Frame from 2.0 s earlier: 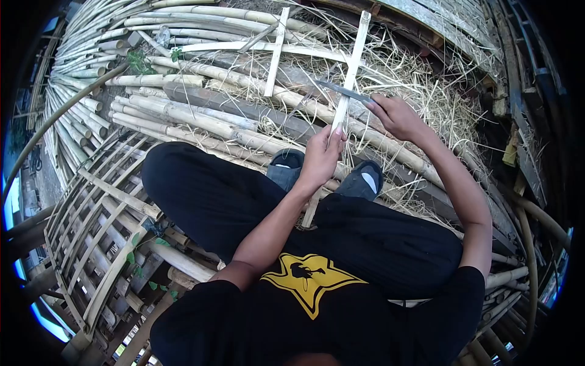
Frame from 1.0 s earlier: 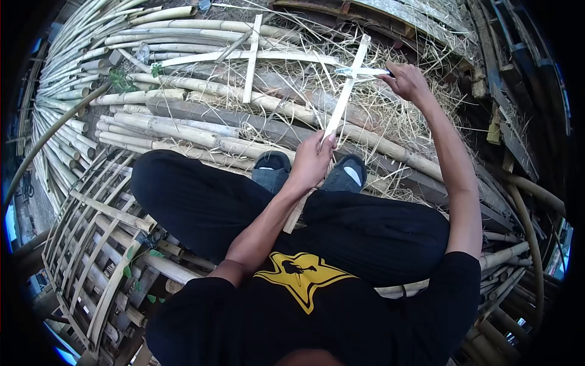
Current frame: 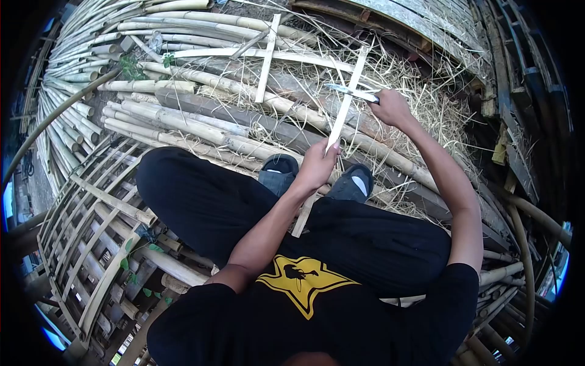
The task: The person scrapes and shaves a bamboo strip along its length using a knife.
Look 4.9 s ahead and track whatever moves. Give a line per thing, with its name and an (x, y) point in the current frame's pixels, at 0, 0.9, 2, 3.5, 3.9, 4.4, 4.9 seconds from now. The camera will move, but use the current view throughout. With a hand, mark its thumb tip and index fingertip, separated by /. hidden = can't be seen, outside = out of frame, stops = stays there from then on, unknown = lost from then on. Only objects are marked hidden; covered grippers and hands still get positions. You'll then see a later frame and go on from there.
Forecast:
long flat bamboo strip: (334, 137) (335, 145) (334, 135) (342, 146) (352, 146) (347, 146) (338, 135)
knife with black handle: (360, 94) (359, 90) (353, 92) (372, 91) (398, 74) (402, 85) (364, 84)
left hand: (336, 145)/(338, 155) (340, 144)/(340, 155) (332, 145)/(334, 161) (342, 151)/(342, 167) (352, 146)/(351, 162) (347, 152)/(345, 167) (339, 144)/(336, 158)
right hand: (370, 103)/(380, 106) (373, 94)/(377, 92) (370, 102)/(375, 104) (384, 93)/(390, 94) (408, 76)/(415, 76) (398, 104)/(414, 104) (382, 96)/(387, 97)

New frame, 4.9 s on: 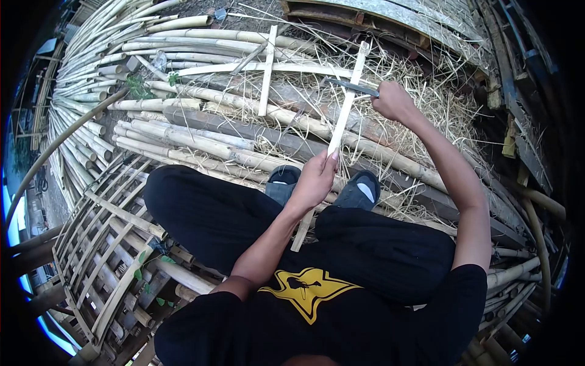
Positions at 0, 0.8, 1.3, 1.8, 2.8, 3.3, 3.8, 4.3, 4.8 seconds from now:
long flat bamboo strip: (335, 144) (396, 159) (336, 124) (336, 106) (319, 133) (316, 129) (322, 133) (330, 140) (311, 128)
knife with black handle: (360, 89) (453, 62) (394, 53) (386, 42) (343, 81) (331, 75) (347, 65) (376, 64) (335, 68)
left hand: (336, 153)/(335, 167) (368, 196)/(363, 201) (333, 144)/(333, 159) (351, 107)/(344, 105) (336, 99)/(337, 103) (332, 84)/(336, 91) (337, 90)/(339, 96) (349, 101)/(348, 109) (328, 87)/(332, 98)
right hand: (379, 99)/(386, 100) (455, 72)/(459, 73) (375, 59)/(372, 69) (354, 57)/(356, 69) (358, 88)/(368, 86) (352, 79)/(360, 74) (368, 71)/(373, 69) (389, 72)/(394, 72) (348, 80)/(357, 80)

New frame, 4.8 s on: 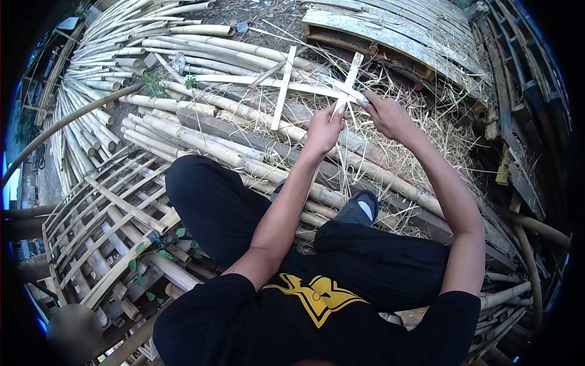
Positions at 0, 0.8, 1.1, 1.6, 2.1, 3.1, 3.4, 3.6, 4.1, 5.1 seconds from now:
long flat bamboo strip: (324, 144) (334, 153) (340, 149) (324, 139) (325, 144) (325, 166) (327, 173) (335, 172) (333, 173) (332, 176)
knife with black handle: (351, 92) (371, 92) (388, 87) (362, 81) (355, 74) (367, 91) (359, 95) (360, 94) (364, 95) (377, 90)
left hand: (343, 109)/(345, 119) (353, 116)/(352, 124) (362, 120)/(364, 133) (339, 108)/(343, 119) (345, 103)/(347, 114) (355, 117)/(354, 128) (356, 118)/(354, 131) (359, 122)/(358, 132) (361, 121)/(359, 132) (364, 129)/(361, 141)
right hand: (361, 103)/(369, 105) (380, 97)/(391, 94) (397, 93)/(408, 85) (363, 97)/(381, 113) (361, 90)/(370, 96) (381, 105)/(386, 105) (375, 106)/(381, 105) (374, 102)/(381, 104) (379, 100)/(385, 99) (391, 99)/(394, 96)

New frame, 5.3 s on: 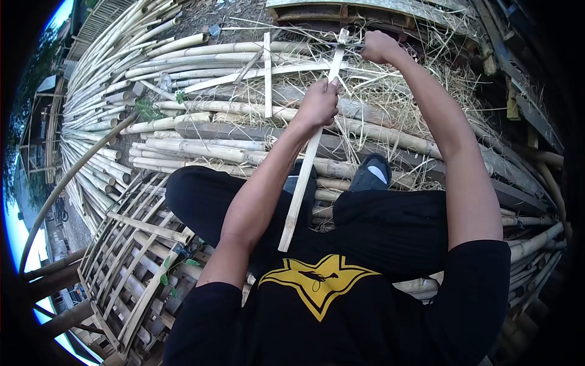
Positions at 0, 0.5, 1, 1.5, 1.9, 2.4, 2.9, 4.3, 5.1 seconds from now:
long flat bamboo strip: (315, 137) (308, 127) (315, 119) (307, 123) (321, 116) (312, 121) (321, 123) stops
knife with black handle: (351, 45) (314, 53) (338, 29) (312, 62) (347, 25) (341, 17) (365, 8) (377, 0) (345, 3)
left hand: (339, 81)/(338, 94) (316, 71)/(321, 83) (325, 70)/(327, 81) (318, 72)/(321, 83) (337, 67)/(338, 79) (327, 71)/(328, 83) (342, 78)/(342, 90) (347, 80)/(346, 93) (345, 87)/(343, 100)
right hand: (365, 52)/(372, 51) (328, 62)/(337, 59) (353, 31)/(363, 30) (326, 69)/(337, 69) (358, 30)/(370, 31) (331, 49)/(352, 42) (346, 20)/(356, 30) (359, 19)/(354, 6) (346, 27)/(352, 28)

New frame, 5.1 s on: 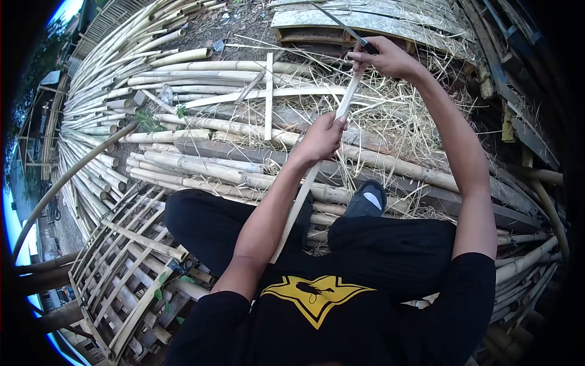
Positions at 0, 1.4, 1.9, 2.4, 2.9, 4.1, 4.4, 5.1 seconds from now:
long flat bamboo strip: (320, 156) (304, 194) (202, 221) (246, 296) (257, 251) (332, 112) (335, 122) (313, 118)
knife with black handle: (351, 32) (407, 29) (461, 60) (564, 206) (539, 211) (391, 22) (389, 39) (316, 121)
left hand: (346, 118)/(343, 130) (327, 144)/(328, 153) unknown
right hand: (350, 57)/(356, 58) (393, 31)/(396, 42) unknown

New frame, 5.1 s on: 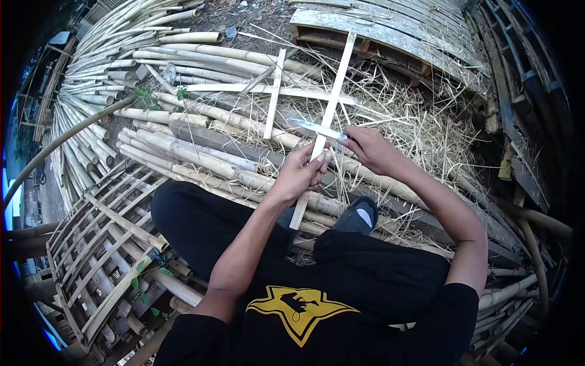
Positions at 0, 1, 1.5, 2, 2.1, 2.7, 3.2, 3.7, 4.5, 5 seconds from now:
long flat bamboo strip: (324, 128) (329, 129) (344, 126) (326, 149) (322, 152) (354, 104) (330, 108) (332, 116) (330, 117) (368, 141)
knife with black handle: (326, 132) (325, 147) (417, 69) (342, 125) (342, 135) (362, 84) (329, 134) (340, 127) (336, 131) (467, 76)
left hand: (325, 154)/(332, 147) (328, 156)/(331, 159) (331, 161)/(337, 166) (321, 162)/(319, 159) (318, 169)/(315, 161) (342, 168)/(346, 172) (323, 150)/(327, 162) (325, 151)/(326, 164) (321, 152)/(322, 142) (334, 189)/(340, 182)
right hand: (344, 140)/(350, 138) (340, 152)/(348, 155) (425, 77)/(430, 94) (360, 132)/(355, 119) (362, 134)/(366, 127) (351, 100)/(347, 112) (345, 139)/(354, 139) (353, 132)/(362, 128) (348, 137)/(356, 139) (466, 80)/(466, 90)

